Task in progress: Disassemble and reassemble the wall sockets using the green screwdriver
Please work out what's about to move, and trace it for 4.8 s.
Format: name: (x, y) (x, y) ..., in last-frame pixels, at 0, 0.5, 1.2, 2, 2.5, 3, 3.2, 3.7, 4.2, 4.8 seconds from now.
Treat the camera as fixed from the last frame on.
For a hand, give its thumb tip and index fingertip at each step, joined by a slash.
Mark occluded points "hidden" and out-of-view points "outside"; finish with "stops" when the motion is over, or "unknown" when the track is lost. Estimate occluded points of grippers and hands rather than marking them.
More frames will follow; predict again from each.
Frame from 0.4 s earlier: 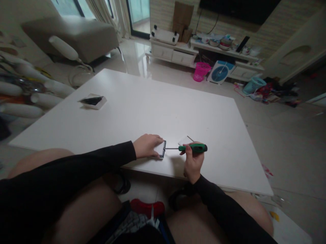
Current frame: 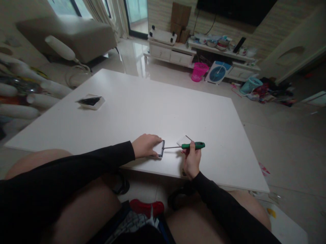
right hand: (193, 140)/(191, 145) (185, 142)/(188, 145) (192, 137)/(189, 143) (187, 140)/(188, 144) (190, 136)/(187, 143) stops

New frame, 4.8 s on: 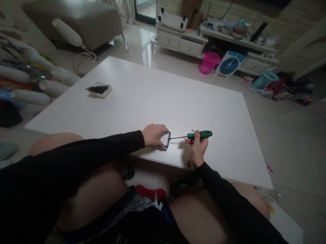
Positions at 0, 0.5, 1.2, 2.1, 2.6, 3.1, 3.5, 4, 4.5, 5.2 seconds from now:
green screwdriver: (192, 136) (189, 139) (192, 141) (193, 142) (194, 144) (193, 146) (193, 156) (192, 162) (194, 140) (192, 139)
right hand: (197, 129)/(196, 134) (195, 130)/(193, 137) (198, 138)/(196, 141) (197, 138)/(198, 140) (197, 139)/(198, 142) (197, 142)/(197, 144) (190, 155)/(198, 154) (186, 161)/(194, 159) (196, 135)/(201, 138) (196, 132)/(195, 137)

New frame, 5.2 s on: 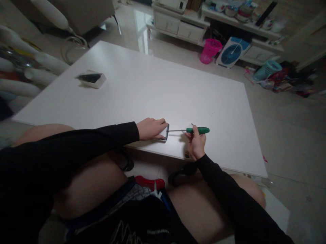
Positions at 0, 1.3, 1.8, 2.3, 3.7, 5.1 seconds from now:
green screwdriver: (190, 130) (188, 133) (187, 138) (190, 134) (207, 125) (192, 117)
dark square socket body: (164, 133) (164, 133) (164, 134) (159, 141) (160, 132) (163, 129)
left hand: (164, 138)/(166, 127) (165, 138)/(166, 128) (166, 139)/(165, 129) (169, 134)/(169, 123) (152, 137)/(161, 127) (159, 137)/(162, 126)
right hand: (194, 123)/(194, 128) (193, 125)/(192, 132) (191, 134)/(191, 139) (193, 129)/(193, 133) (208, 115)/(213, 119) (192, 119)/(195, 112)

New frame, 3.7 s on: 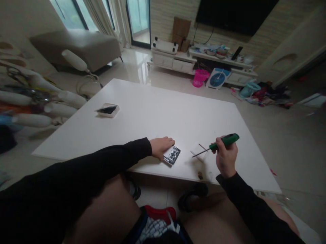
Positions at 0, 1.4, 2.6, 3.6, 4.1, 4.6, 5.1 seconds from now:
green screwdriver: (216, 146) (203, 140) (197, 138) (192, 147) (196, 143) (196, 143) (196, 140)
white rocker cover: (168, 152) (174, 147) (174, 149) (172, 148) (153, 132) (147, 136) (149, 136)
left hand: (164, 160)/(172, 149) (171, 159)/(172, 148) (167, 159)/(173, 145) (171, 158)/(172, 145) (160, 141)/(157, 131) (144, 142)/(148, 133) (159, 150)/(165, 135)
right hand: (216, 138)/(220, 140) (203, 142)/(205, 136) (194, 137)/(197, 135) (193, 149)/(190, 147) (197, 146)/(195, 144) (197, 146)/(195, 144) (198, 142)/(196, 139)

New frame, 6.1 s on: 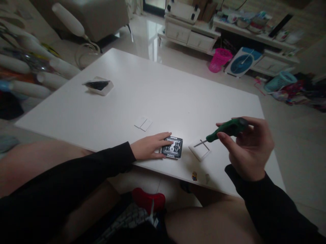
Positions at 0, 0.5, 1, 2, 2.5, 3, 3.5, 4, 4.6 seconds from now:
green screwdriver: (222, 131) (203, 137) (202, 137) (199, 142) stops
right hand: (214, 134)/(234, 121) (201, 141)/(215, 124) (199, 141)/(212, 125) (194, 147)/(204, 126) (200, 142)/(209, 129) (200, 144)/(209, 132) (202, 143)/(210, 128) (205, 141)/(212, 127) (205, 142)/(212, 128)

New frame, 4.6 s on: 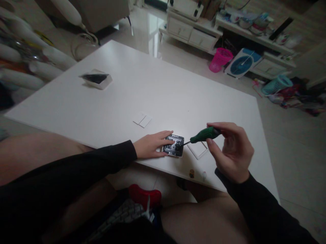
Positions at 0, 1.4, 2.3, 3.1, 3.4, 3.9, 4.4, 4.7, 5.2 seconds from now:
right hand: (204, 140)/(213, 126) (203, 138)/(214, 127) (205, 139)/(214, 126) (207, 139)/(213, 127) (208, 139)/(215, 124) (212, 139)/(213, 125) (208, 140)/(214, 124) stops

